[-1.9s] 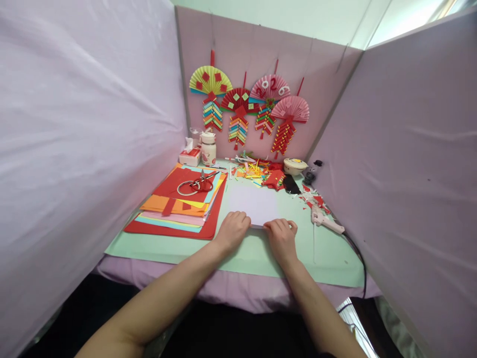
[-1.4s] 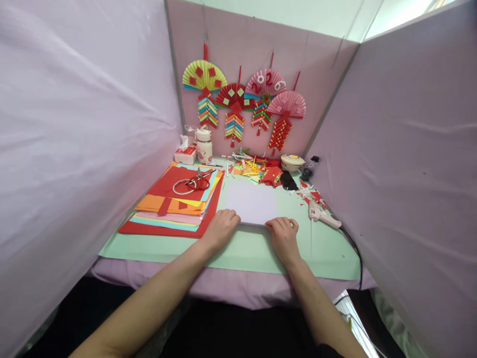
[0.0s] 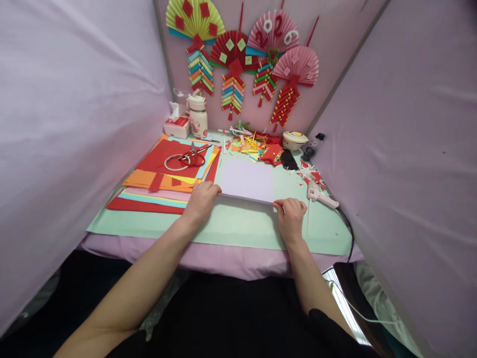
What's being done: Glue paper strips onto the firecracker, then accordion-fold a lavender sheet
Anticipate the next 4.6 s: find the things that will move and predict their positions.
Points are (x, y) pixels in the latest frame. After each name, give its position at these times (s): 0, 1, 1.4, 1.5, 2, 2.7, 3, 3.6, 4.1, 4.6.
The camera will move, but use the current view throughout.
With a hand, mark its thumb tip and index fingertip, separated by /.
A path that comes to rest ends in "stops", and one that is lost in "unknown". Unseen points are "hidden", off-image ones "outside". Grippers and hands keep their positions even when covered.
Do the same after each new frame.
lavender paper sheet: (248, 180) (251, 180) (250, 179) (250, 178) (253, 178) (255, 178) (257, 180) (263, 193) (271, 191) (300, 184)
left hand: (216, 193)/(219, 195) (246, 196)/(246, 199) (250, 200)/(248, 203) (248, 200)/(247, 202) (233, 191)/(235, 194) (225, 186)/(231, 188) (225, 188)/(233, 189) (231, 193)/(237, 193) (245, 210)/(249, 209) (245, 216)/(243, 220)
right hand: (276, 203)/(275, 205) (273, 202)/(275, 196) (257, 200)/(253, 201) (258, 200)/(256, 201) (281, 199)/(281, 201) (288, 198)/(286, 200) (290, 199)/(289, 200) (295, 208)/(297, 213) (276, 208)/(273, 219) (273, 208)/(270, 211)

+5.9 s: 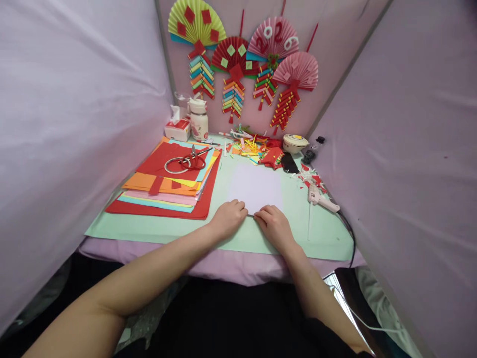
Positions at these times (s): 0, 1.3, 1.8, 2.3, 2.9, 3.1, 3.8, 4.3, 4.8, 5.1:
left hand: (242, 216)/(242, 216) (227, 205)/(225, 210) (227, 205)/(224, 209) (245, 210)/(244, 212) (242, 209)/(235, 208) (242, 209)/(235, 208) (242, 210)/(234, 206) (241, 210)/(231, 205) (237, 209)/(227, 204) (237, 209)/(228, 204)
right hand: (257, 216)/(254, 217) (283, 216)/(283, 220) (270, 215)/(268, 213) (268, 212)/(267, 216) (275, 214)/(279, 218) stops

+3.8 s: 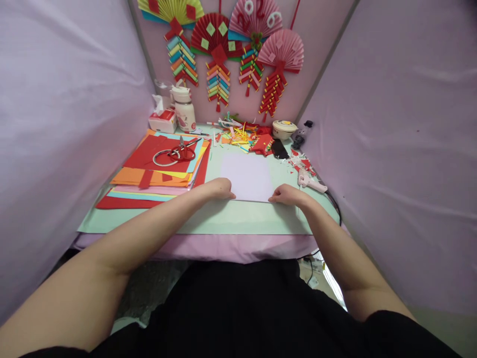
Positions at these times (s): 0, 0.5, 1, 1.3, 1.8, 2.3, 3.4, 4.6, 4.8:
left hand: (234, 197)/(227, 195) (233, 197)/(223, 194) (229, 197)/(220, 193) (229, 197)/(220, 193) (230, 198)/(221, 193) (230, 197)/(220, 193) (230, 196)/(217, 192) (251, 218)/(247, 194) (251, 219)/(245, 193)
right hand: (270, 200)/(274, 203) (268, 201)/(272, 202) (268, 201)/(273, 202) (268, 201)/(273, 202) (269, 202)/(274, 203) (269, 201)/(275, 203) (269, 202)/(275, 203) (270, 200)/(275, 201) (266, 197)/(267, 189)

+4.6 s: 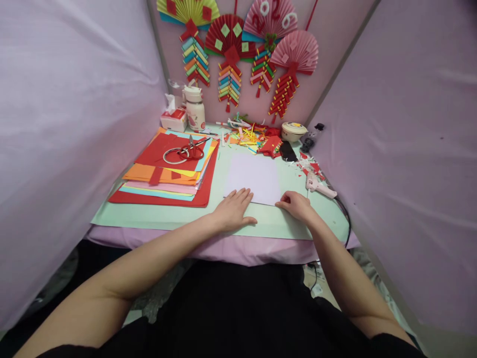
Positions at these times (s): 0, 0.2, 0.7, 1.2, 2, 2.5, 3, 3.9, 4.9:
left hand: (257, 220)/(253, 195) (258, 221)/(252, 194) (258, 220)/(252, 194) (259, 221)/(253, 194) (257, 222)/(252, 198) (244, 223)/(236, 195) (244, 223)/(235, 195) (254, 222)/(255, 200) (242, 225)/(232, 198)
right hand: (277, 202)/(282, 204) (274, 200)/(275, 191) (251, 220)/(255, 197) (251, 221)/(253, 197) (250, 223)/(253, 198) (262, 224)/(268, 200) (267, 221)/(274, 201) (252, 216)/(248, 201) (278, 214)/(275, 202)

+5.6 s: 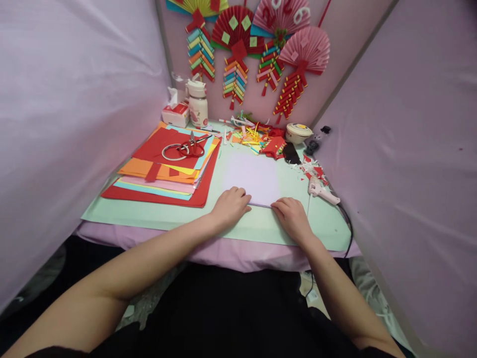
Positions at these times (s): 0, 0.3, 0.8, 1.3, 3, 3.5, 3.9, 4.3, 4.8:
lavender paper sheet: (252, 179) (253, 178) (264, 180) (284, 239) (290, 248) (292, 243) (326, 190) (308, 191) (306, 159)
left hand: (249, 207)/(248, 200) (247, 202)/(247, 202) (257, 193)/(253, 195) (259, 223)/(232, 223) (206, 242)/(196, 253) (207, 233)/(205, 239) (223, 195)/(219, 212) (261, 210)/(256, 221) (264, 221)/(257, 229)
right hand: (274, 207)/(271, 207) (269, 205)/(267, 200) (272, 195)/(273, 200) (316, 236)/(332, 246) unknown

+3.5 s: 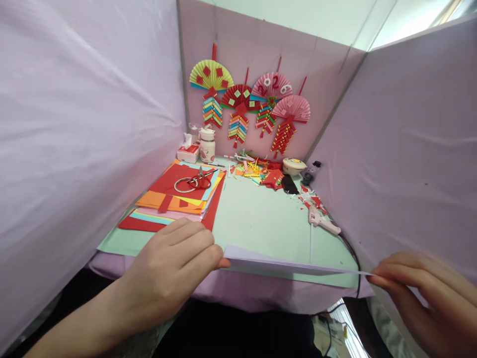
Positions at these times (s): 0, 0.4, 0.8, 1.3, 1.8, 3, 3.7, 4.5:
lavender paper sheet: (291, 266) (314, 221) (305, 222) (301, 193) (262, 208) stops
left hand: (223, 257)/(221, 263) (235, 226)/(231, 240) (265, 240)/(261, 251) (269, 252)/(262, 260) (256, 237)/(256, 236) (245, 232)/(243, 234) (239, 225)/(236, 227) (239, 225)/(232, 226)

